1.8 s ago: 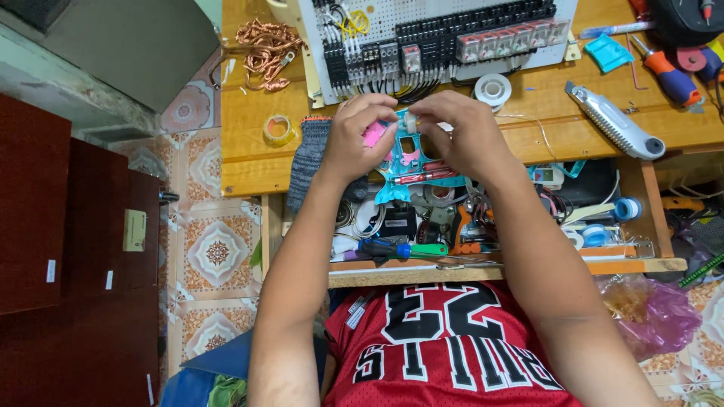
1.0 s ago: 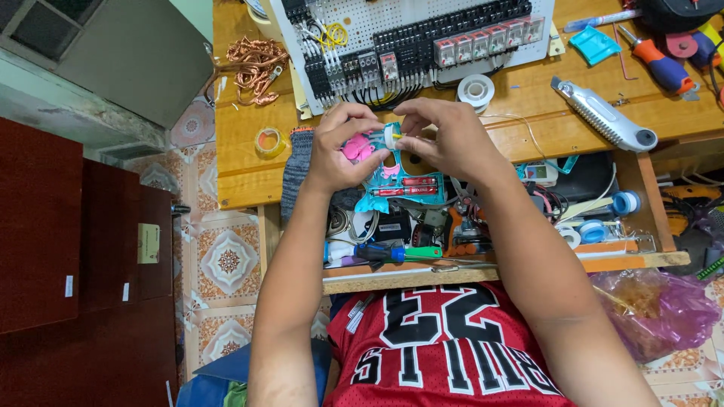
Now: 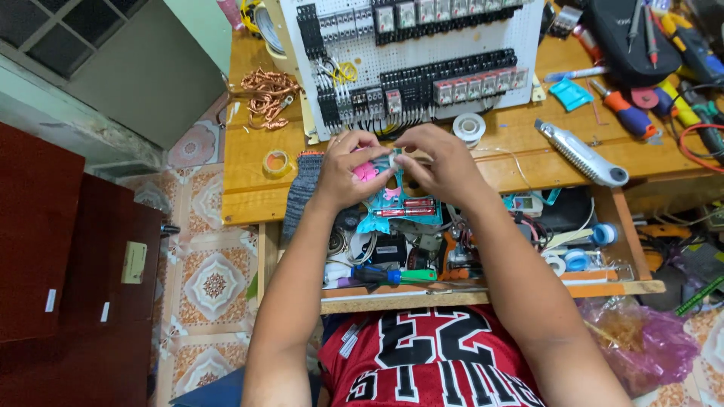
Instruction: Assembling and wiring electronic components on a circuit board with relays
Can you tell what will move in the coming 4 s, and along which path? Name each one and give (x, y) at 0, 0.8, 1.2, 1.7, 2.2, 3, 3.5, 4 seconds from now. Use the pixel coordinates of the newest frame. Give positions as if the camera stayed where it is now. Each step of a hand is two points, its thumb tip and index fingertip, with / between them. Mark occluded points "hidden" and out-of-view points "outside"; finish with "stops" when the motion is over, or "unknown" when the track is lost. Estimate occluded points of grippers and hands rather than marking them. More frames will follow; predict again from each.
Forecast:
left hand: (394, 170)/(391, 152) (389, 171)/(380, 153) (382, 171)/(377, 152) (355, 158)/(373, 137) stops
right hand: (401, 154)/(394, 145) (391, 159)/(389, 150) (390, 160)/(387, 152) (386, 160)/(384, 152) stops

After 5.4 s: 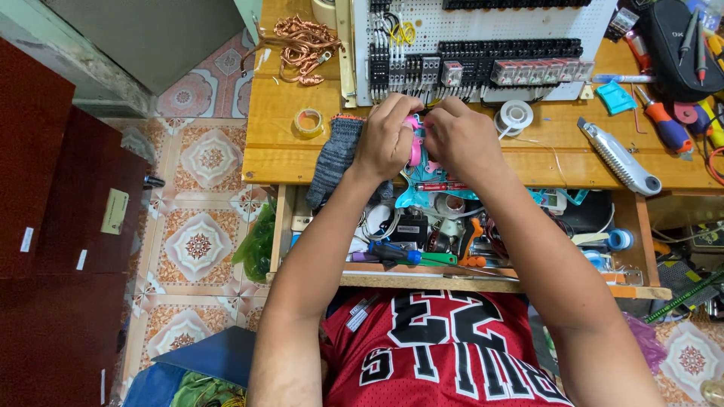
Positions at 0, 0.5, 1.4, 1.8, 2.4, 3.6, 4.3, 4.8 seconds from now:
left hand: (405, 127)/(424, 109) (405, 126)/(424, 109) (405, 125)/(425, 108) (404, 126)/(427, 111) (402, 126)/(425, 112) (422, 130)/(428, 125) (428, 134)/(423, 133) (435, 127)/(436, 122)
right hand: (427, 130)/(432, 127) (428, 129)/(433, 128) (427, 123)/(429, 125) (425, 127)/(428, 128) (430, 132)/(432, 124) (436, 133)/(436, 124) (440, 132)/(440, 124) (446, 135)/(447, 115)

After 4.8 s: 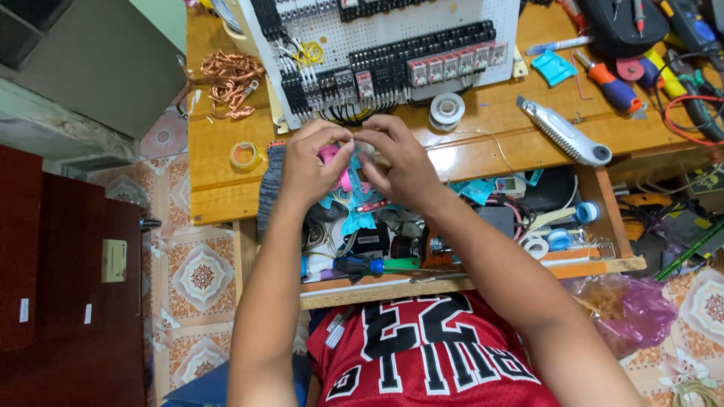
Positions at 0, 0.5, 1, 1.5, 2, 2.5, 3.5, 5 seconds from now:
teal and pink toy gun shell with batteries: (356, 192) (360, 180) (361, 169) (360, 170) (358, 170) (352, 175) (346, 182) (344, 186)
small white pump with tubes: (363, 148) (348, 133) (351, 123) (350, 123) (350, 123) (343, 126) (346, 133) hidden
left hand: (352, 145)/(353, 140) (331, 131)/(329, 133) (336, 123)/(334, 121) (341, 127)/(338, 127) (339, 129)/(337, 128) (332, 131)/(328, 128) (318, 145)/(315, 130) (307, 140)/(315, 132)
right hand: (362, 153)/(354, 135) (479, 93)/(478, 91) (441, 181)/(443, 174) (434, 170)/(434, 168) (428, 176)/(435, 170) (430, 159)/(423, 147) (337, 135)/(334, 125) (343, 137)/(349, 141)

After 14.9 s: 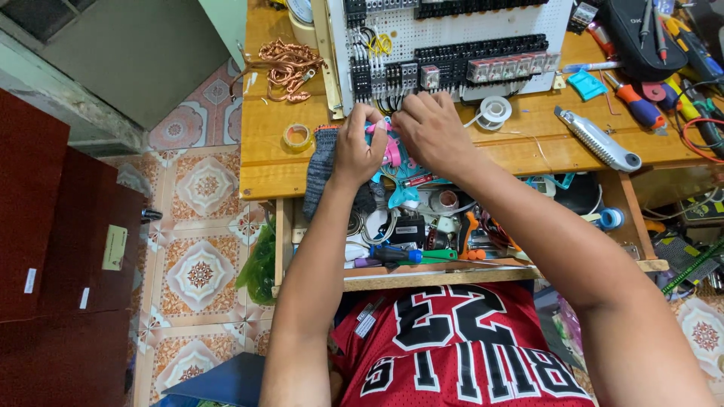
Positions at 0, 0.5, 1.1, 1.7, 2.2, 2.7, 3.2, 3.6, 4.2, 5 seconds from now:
left hand: (380, 123)/(378, 122) (378, 123)/(377, 123) (379, 123)/(376, 123) (378, 123)/(376, 123) (377, 123)/(376, 122) (376, 122)/(375, 124) (377, 122)/(374, 124) (383, 130)/(370, 128) (374, 130)/(357, 132) (375, 127)/(357, 130)

